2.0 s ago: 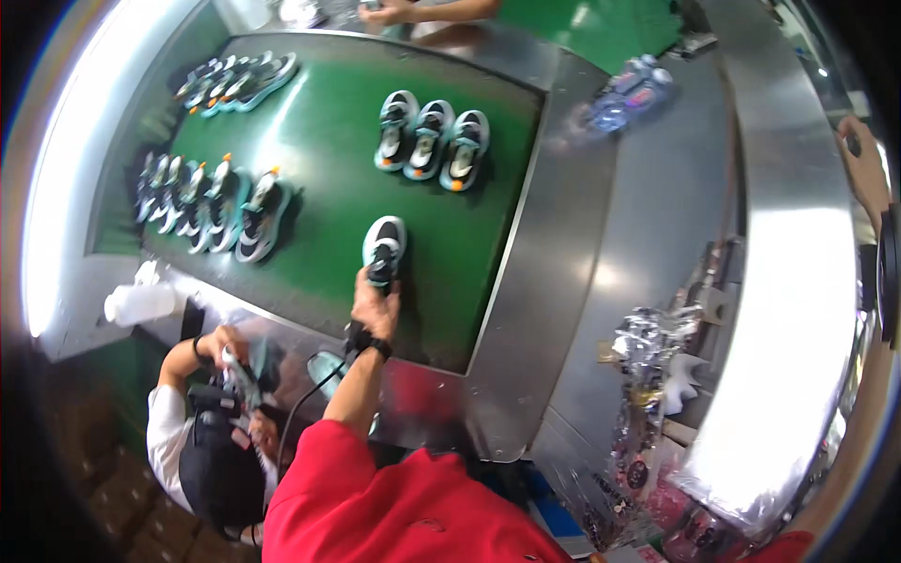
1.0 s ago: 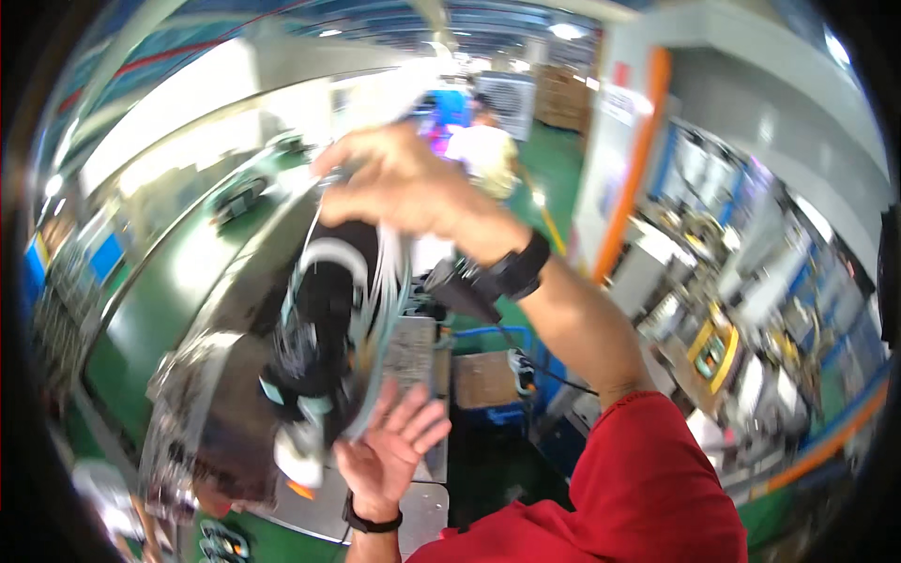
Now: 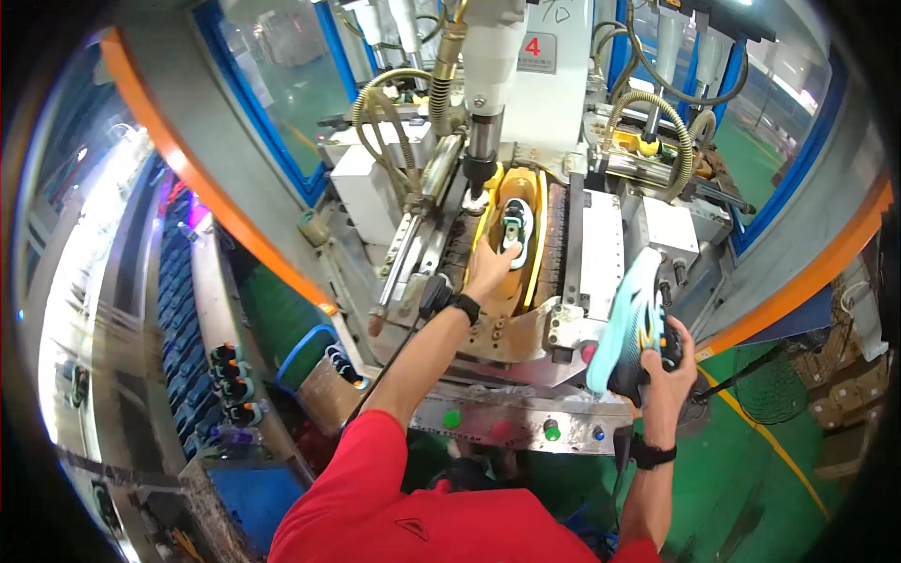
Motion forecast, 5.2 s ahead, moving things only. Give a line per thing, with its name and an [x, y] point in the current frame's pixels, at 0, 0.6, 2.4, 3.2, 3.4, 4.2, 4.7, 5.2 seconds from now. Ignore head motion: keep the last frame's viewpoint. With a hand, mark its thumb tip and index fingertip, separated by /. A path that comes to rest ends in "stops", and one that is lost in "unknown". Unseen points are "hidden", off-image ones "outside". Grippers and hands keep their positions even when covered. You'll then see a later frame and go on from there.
black and mint sneaker: [638, 327] [583, 230] [510, 214] hidden hidden hidden hidden hidden
black and mint sneaker: [514, 232] [480, 266] [357, 417] outside outside outside hidden hidden
left hand: [518, 246]/[486, 237] [484, 298]/[488, 292] [354, 447]/[356, 438] [371, 557]/[373, 554] outside outside outside [228, 528]/[243, 496]
right hand: [650, 352]/[667, 323] [580, 213]/[601, 203] [502, 51]/[518, 24] unknown

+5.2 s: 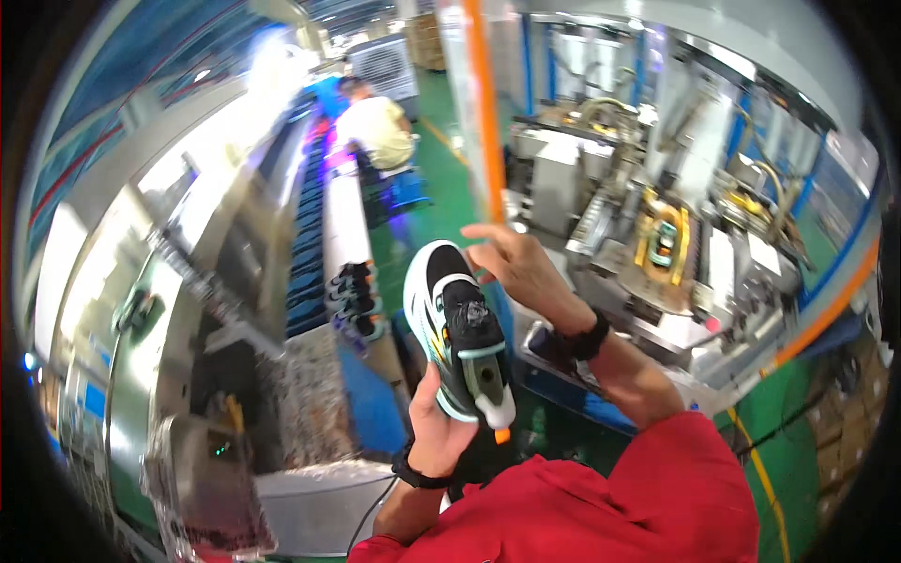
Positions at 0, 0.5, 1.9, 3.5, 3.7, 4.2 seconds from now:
black and mint sneaker: [458, 331] [706, 289] [664, 239] [682, 217] [682, 217] hidden
black and mint sneaker: [662, 239] [662, 239] [546, 281] [565, 334] [534, 395] [409, 557]
left hand: [429, 363]/[465, 334] [669, 273]/[652, 268] [527, 313]/[518, 306] [541, 366]/[536, 360] [540, 434]/[532, 420] [415, 556]/[415, 558]
right hand: [474, 252]/[465, 241] [710, 307]/[715, 289] [661, 237]/[673, 232] [674, 117]/[680, 107] [698, 143]/[701, 137] [582, 126]/[584, 116]

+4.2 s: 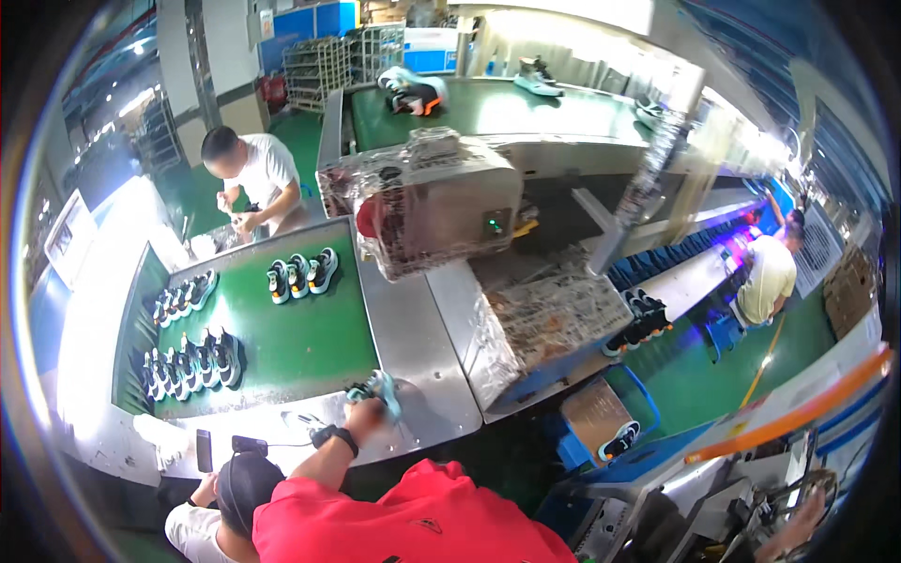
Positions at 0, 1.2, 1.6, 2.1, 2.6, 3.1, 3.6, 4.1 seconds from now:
black and mint sneaker: [377, 397] [310, 348] [234, 355] stops
black and mint sneaker: [414, 93] [458, 66] [644, 230] [706, 561] hidden hidden outside outside
black and mint sneaker: hidden hidden hidden hidden outside outside [722, 538] outside
left hand: [377, 401]/[373, 399] [323, 359]/[298, 356] [519, 302]/[558, 293] [686, 550]/[690, 545] outside outside [663, 515]/[664, 507] [643, 537]/[642, 528]
right hand: [810, 498]/[817, 495] [433, 61]/[450, 22] [666, 251]/[672, 220] outside unknown

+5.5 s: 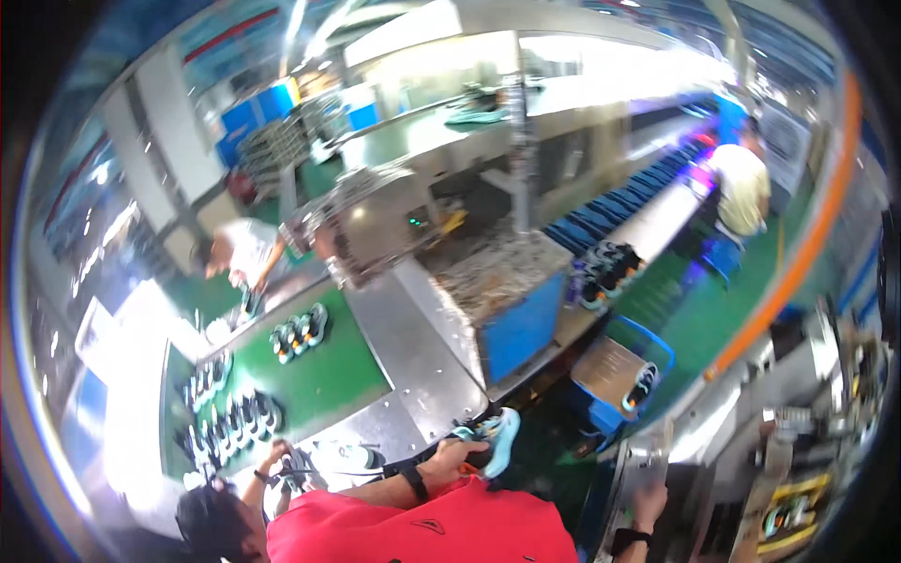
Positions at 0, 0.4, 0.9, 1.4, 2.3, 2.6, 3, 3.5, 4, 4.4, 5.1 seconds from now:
black and mint sneaker: [489, 439] [358, 391] [304, 369] [313, 376] hidden hidden hidden hidden hidden hidden hidden
black and mint sneaker: [479, 110] [479, 110] [479, 110] [364, 143] [647, 383] [717, 557] hidden [769, 554] [772, 520] [782, 519] [782, 519]
black and mint sneaker: hidden hidden hidden hidden [770, 520] [770, 520] [772, 516] [747, 520] [678, 393] [663, 422] [672, 439]
left hand: [486, 447]/[488, 448] [375, 404]/[370, 403] [339, 397]/[324, 399] [338, 405]/[325, 409] [637, 358]/[663, 381] [741, 535]/[751, 516] [760, 535]/[773, 502] [746, 511]/[745, 512] [660, 387]/[661, 386] [647, 411]/[647, 412] [651, 436]/[652, 437]
right hand: [640, 490]/[652, 481] [544, 194]/[539, 176] [353, 128]/[362, 113] [337, 148]/[348, 137] [679, 417]/[722, 382] outside unknown

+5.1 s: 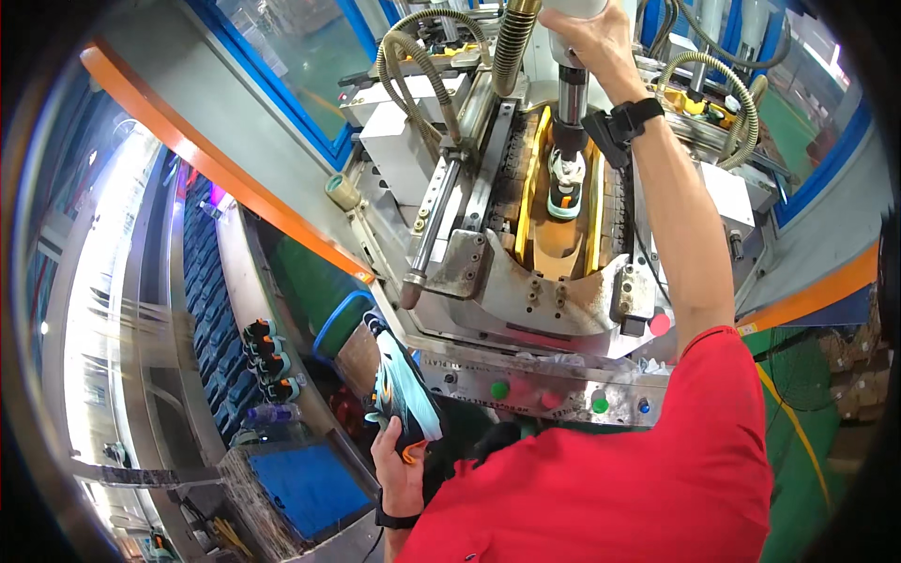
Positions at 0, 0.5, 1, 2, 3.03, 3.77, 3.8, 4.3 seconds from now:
black and mint sneaker: [403, 387] [417, 452] [402, 554] outside hidden hidden hidden hidden
black and mint sneaker: hidden hidden outside outside [262, 520] [253, 518] stops
left hand: [393, 419]/[398, 410] [420, 474]/[423, 464] [406, 552]/[410, 550] outside [238, 527]/[232, 523] [229, 516]/[229, 514] stops

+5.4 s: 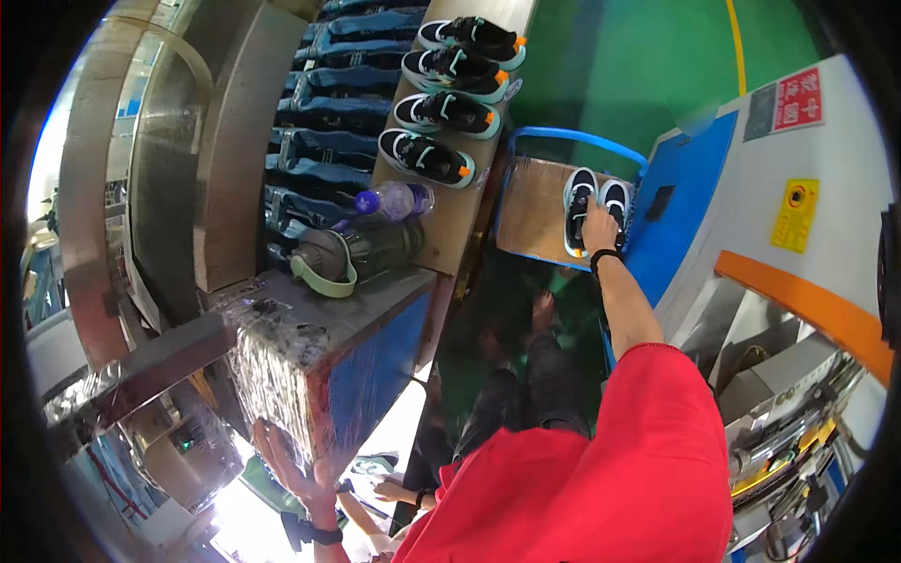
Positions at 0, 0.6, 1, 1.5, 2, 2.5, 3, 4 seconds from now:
black and mint sneaker: hidden hidden hidden hidden hidden hidden outside [759, 547]
black and mint sneaker: [580, 211] [580, 232] stops
black and mint sneaker: [102, 375] [102, 375] [102, 375] [102, 375] [102, 374] hidden outside [767, 506]
left hand: [321, 458]/[271, 426] [355, 442]/[290, 417] [362, 443]/[302, 412] [331, 461]/[304, 424] [335, 461]/[307, 429] [227, 559]/[169, 482] outside [754, 488]/[756, 478]
right hand: [590, 219]/[592, 201] [536, 213]/[533, 194] [149, 449]/[143, 445] [93, 386]/[83, 357] [104, 385]/[90, 354] unknown

